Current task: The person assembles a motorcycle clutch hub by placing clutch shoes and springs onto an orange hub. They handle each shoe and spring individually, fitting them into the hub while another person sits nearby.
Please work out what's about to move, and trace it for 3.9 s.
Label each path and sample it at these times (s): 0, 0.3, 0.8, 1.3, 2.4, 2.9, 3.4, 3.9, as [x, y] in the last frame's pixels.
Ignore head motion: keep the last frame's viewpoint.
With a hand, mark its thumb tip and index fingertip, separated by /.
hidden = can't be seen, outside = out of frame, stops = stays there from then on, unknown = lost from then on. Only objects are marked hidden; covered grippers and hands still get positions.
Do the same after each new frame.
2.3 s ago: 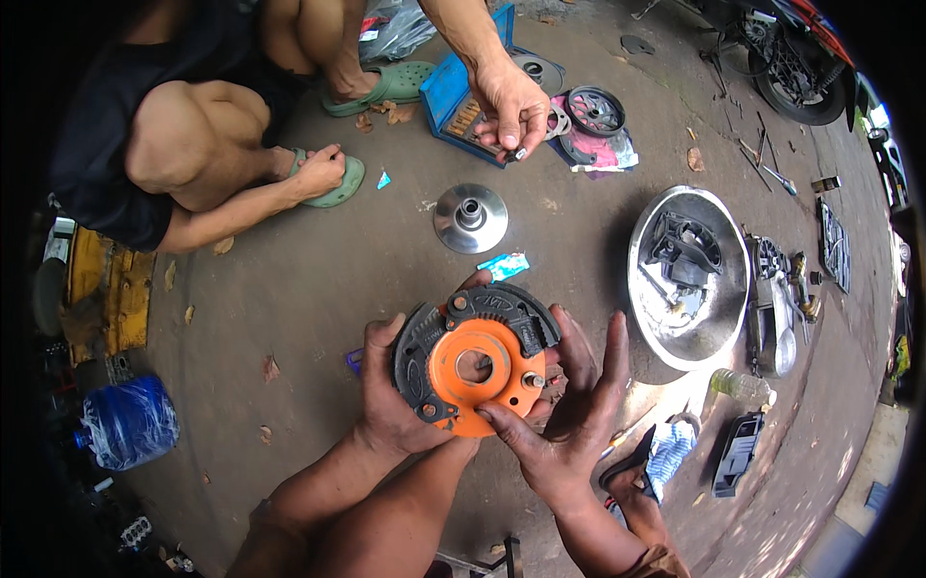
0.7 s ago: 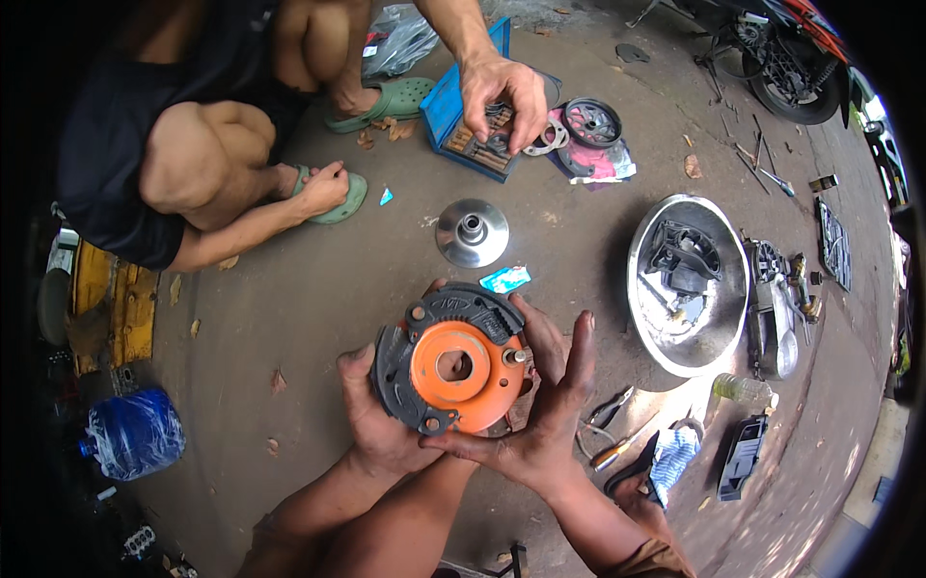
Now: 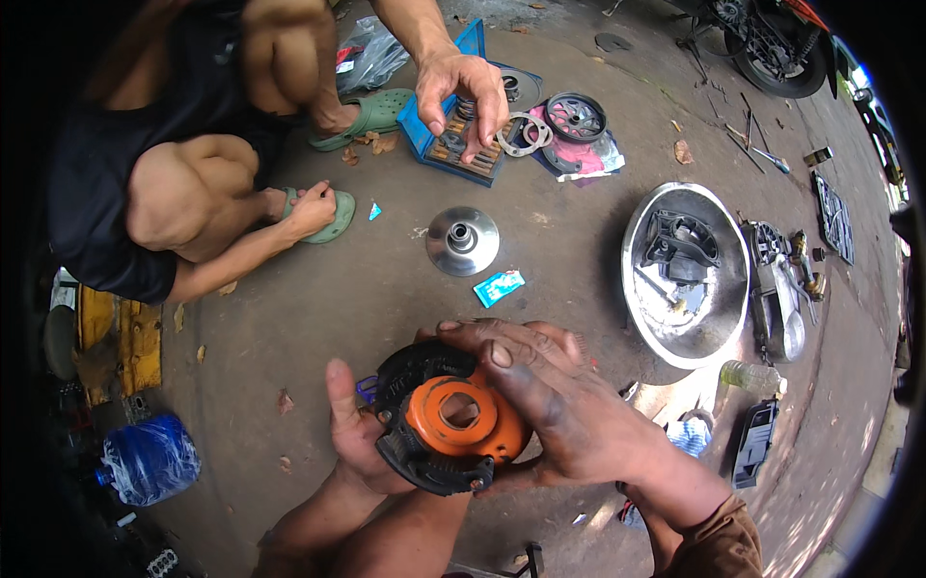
orange clutch hub with black shoes: [456, 413] [456, 409] [437, 406] [441, 379] [399, 367] [408, 366] [419, 361] [445, 375]
small black rubber damper: hidden hidden hidden hidden [516, 285] [513, 287] [493, 392] [516, 427]
left hand: [345, 365]/[452, 333] [371, 359]/[468, 345] [352, 361]/[425, 328] [371, 329]/[437, 305] [332, 331]/[391, 301] [341, 330]/[399, 302] [339, 328]/[412, 290] [354, 339]/[437, 298]
right hand: [492, 497]/[456, 340] [563, 432]/[613, 279] [575, 385]/[578, 367] [582, 220]/[588, 202] [513, 286]/[519, 272] [514, 287]/[516, 272] [493, 410]/[497, 362] [509, 444]/[534, 385]

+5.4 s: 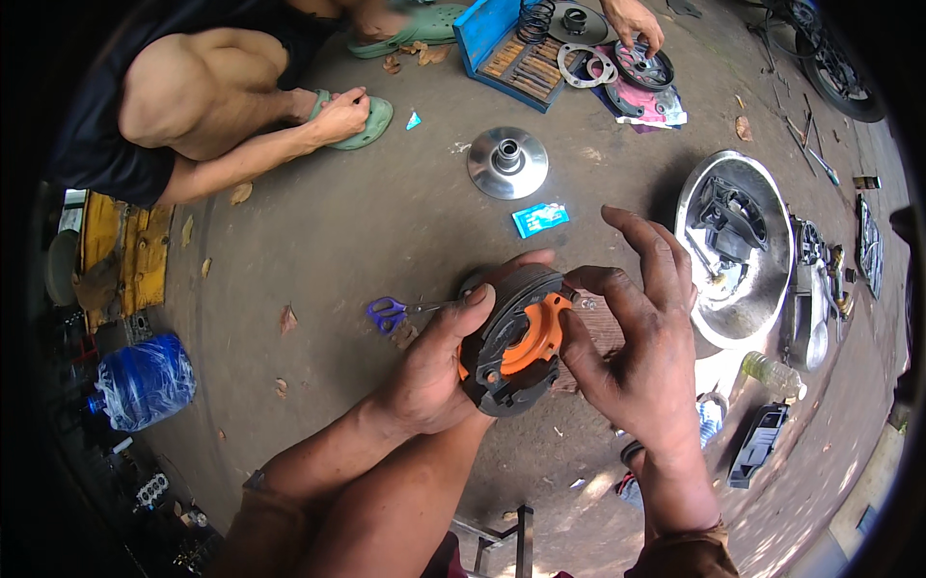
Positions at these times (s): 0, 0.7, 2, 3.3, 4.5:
orange clutch hub with black shoes: [514, 338] [518, 312] [516, 336] [433, 243] [490, 238]
black curved clutch shoe: [624, 105] [624, 105] [624, 105] [622, 111] [619, 204]
left hand: [483, 283]/[544, 257] [504, 354]/[533, 241] [498, 331]/[527, 261] [362, 200]/[433, 181] [424, 177]/[504, 168]
right hand: [592, 324]/[583, 289] [562, 287]/[533, 283] [557, 304]/[563, 283] [595, 110]/[660, 123] [608, 309]/[676, 116]

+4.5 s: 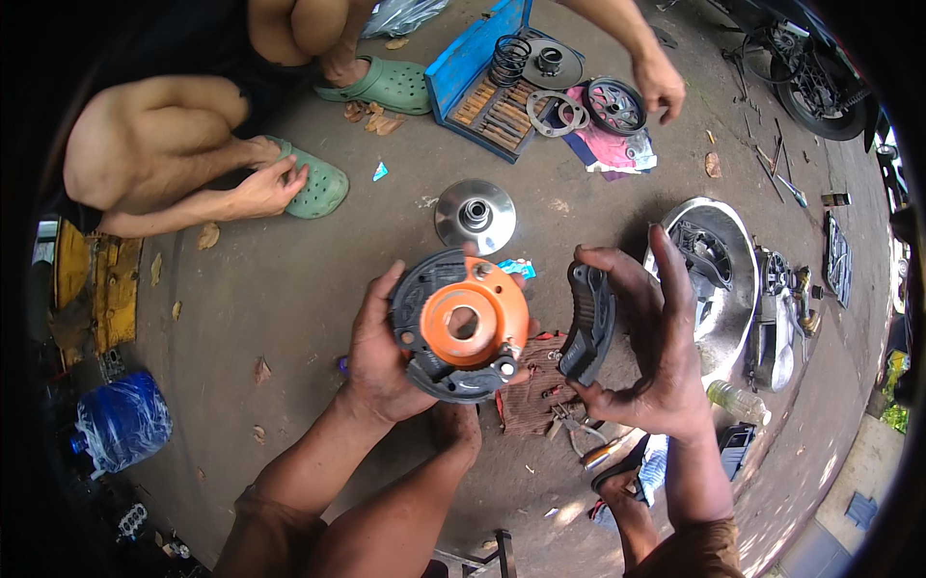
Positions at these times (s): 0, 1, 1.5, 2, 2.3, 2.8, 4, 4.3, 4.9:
orange clutch hub with black shoes: [462, 322] [498, 430] [497, 431] [427, 413] [428, 413] [417, 397] [394, 382] [397, 383] [411, 364]
black curved clutch shoe: [589, 324] [567, 444] [556, 448] [492, 362] [494, 367] [480, 359] [445, 337] [447, 338] [461, 311]
small black rubber damper: hidden hidden hidden hidden hidden [548, 385] [525, 268] [528, 267] [556, 368]
left hand: [395, 262]/[474, 247] [444, 358]/[530, 359] [439, 366]/[522, 357] [331, 357]/[430, 321] [342, 360]/[439, 328] [337, 342]/[421, 319] [313, 332]/[400, 308] [316, 333]/[404, 312] [332, 315]/[408, 283]
right hand: [573, 396]/[655, 220] [579, 486]/[652, 362] [543, 480]/[618, 390] [571, 400]/[577, 387] [550, 405]/[545, 387] [550, 403]/[543, 388] [526, 275]/[522, 258] [536, 270]/[530, 254] [543, 385]/[562, 361]

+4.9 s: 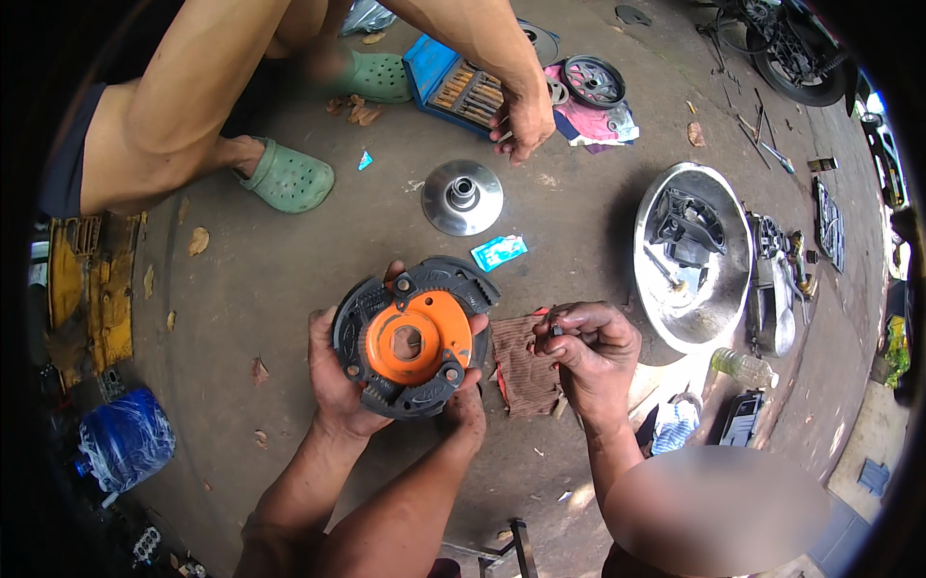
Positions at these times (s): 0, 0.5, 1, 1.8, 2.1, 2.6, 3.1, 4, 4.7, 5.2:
orange clutch hub with black shoes: [407, 341] [426, 365] [448, 379] hidden hidden hidden hidden hidden hidden hidden
black curved clutch shoe: [453, 277] [475, 304] [509, 293] hidden hidden hidden hidden hidden hidden hidden
small black rubber damper: [556, 331] [586, 352] [677, 427] hidden hidden hidden hidden hidden hidden hidden
left hand: [324, 296]/[399, 259] [344, 313]/[425, 283] [336, 325]/[444, 265] unknown
right hand: [544, 350]/[561, 323] [589, 373]/[598, 351] [651, 461]/[676, 407] unknown

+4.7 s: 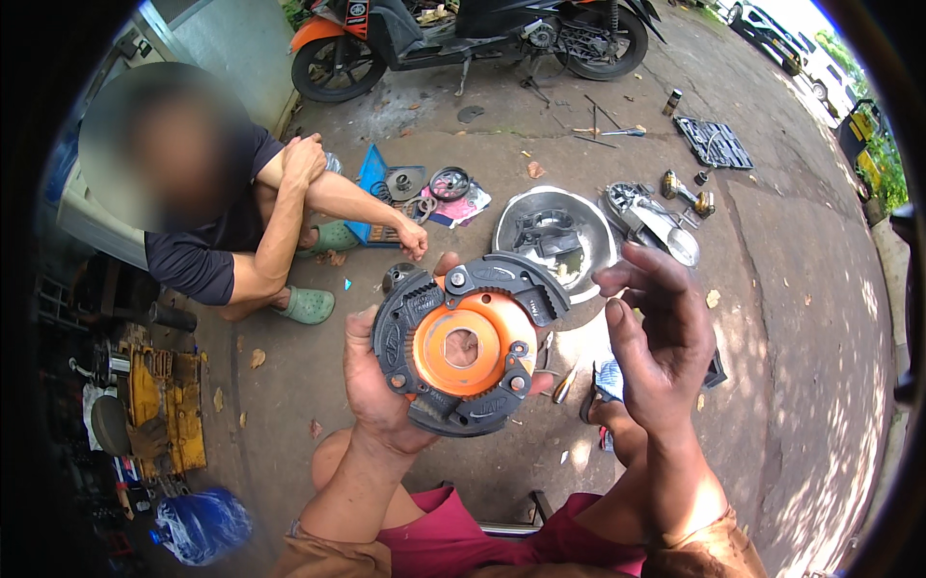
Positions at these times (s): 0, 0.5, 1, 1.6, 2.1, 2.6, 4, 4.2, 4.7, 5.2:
orange clutch hub with black shoes: [462, 347] [455, 345] [434, 339] [438, 342] [420, 323] [500, 373] [488, 368] [497, 362] [486, 504] outside
black curved clutch shoe: [515, 276] [504, 290] [482, 285] [481, 291] [451, 281] [559, 337] [511, 352] [529, 350] [566, 492] [563, 567]
blue and white striped rag: [609, 380] [609, 380] [609, 380] [609, 380] [614, 371] [684, 324] [675, 378] [628, 369] [622, 402] [622, 402]
left hand: [361, 301]/[451, 252] [361, 294]/[449, 250] [329, 306]/[422, 244] [349, 291]/[449, 251] [336, 286]/[429, 251] [401, 313]/[511, 283] [380, 322]/[492, 295] [378, 306]/[509, 277] [382, 440]/[591, 458] [311, 545]/[554, 525]
right hand: [604, 309]/[620, 250] [551, 352]/[584, 255] [491, 428]/[582, 279] [670, 289]/[688, 236] [620, 374]/[629, 363] [691, 340]/[671, 304] [689, 359]/[702, 364] [646, 376]/[669, 362] [592, 576]/[709, 452] outside

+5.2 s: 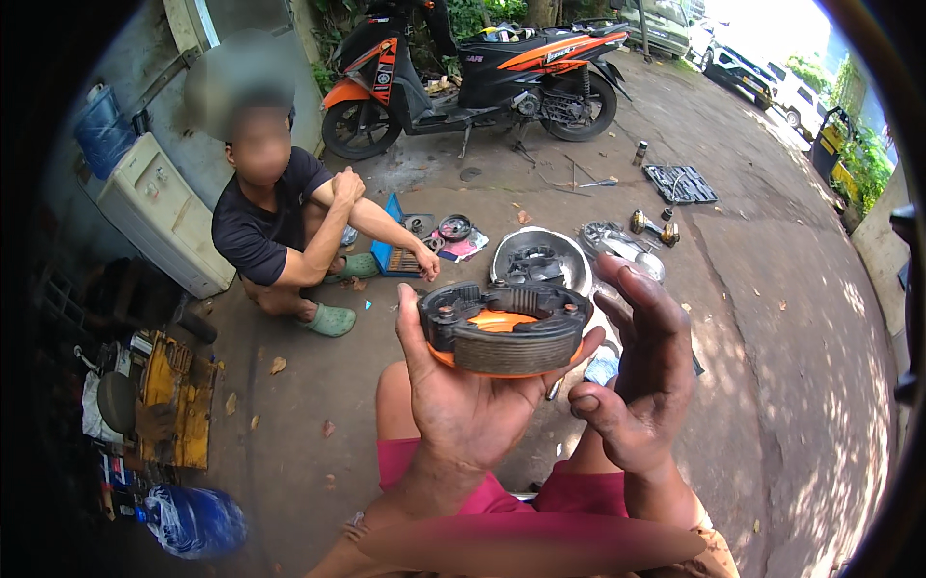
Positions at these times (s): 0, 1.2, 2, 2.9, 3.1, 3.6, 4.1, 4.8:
orange clutch hub with black shoes: [503, 328] [462, 346] [451, 264] [441, 270] [437, 270] [444, 261] [443, 262] [445, 270]
black curved clutch shoe: [538, 298] [452, 302] [468, 242] [462, 252] [462, 250] [459, 243] [457, 243] [460, 251]
left hand: [393, 295]/[526, 264] [418, 385]/[400, 299] [396, 242]/[462, 231] [391, 252]/[451, 238] stops
right hand: [551, 405]/[622, 270] [605, 344]/[575, 259] [633, 276]/[630, 264] [560, 294]/[566, 260] [475, 219]/[473, 111] [500, 138]/[569, 70] [504, 204]/[538, 144] [504, 266]/[508, 238]

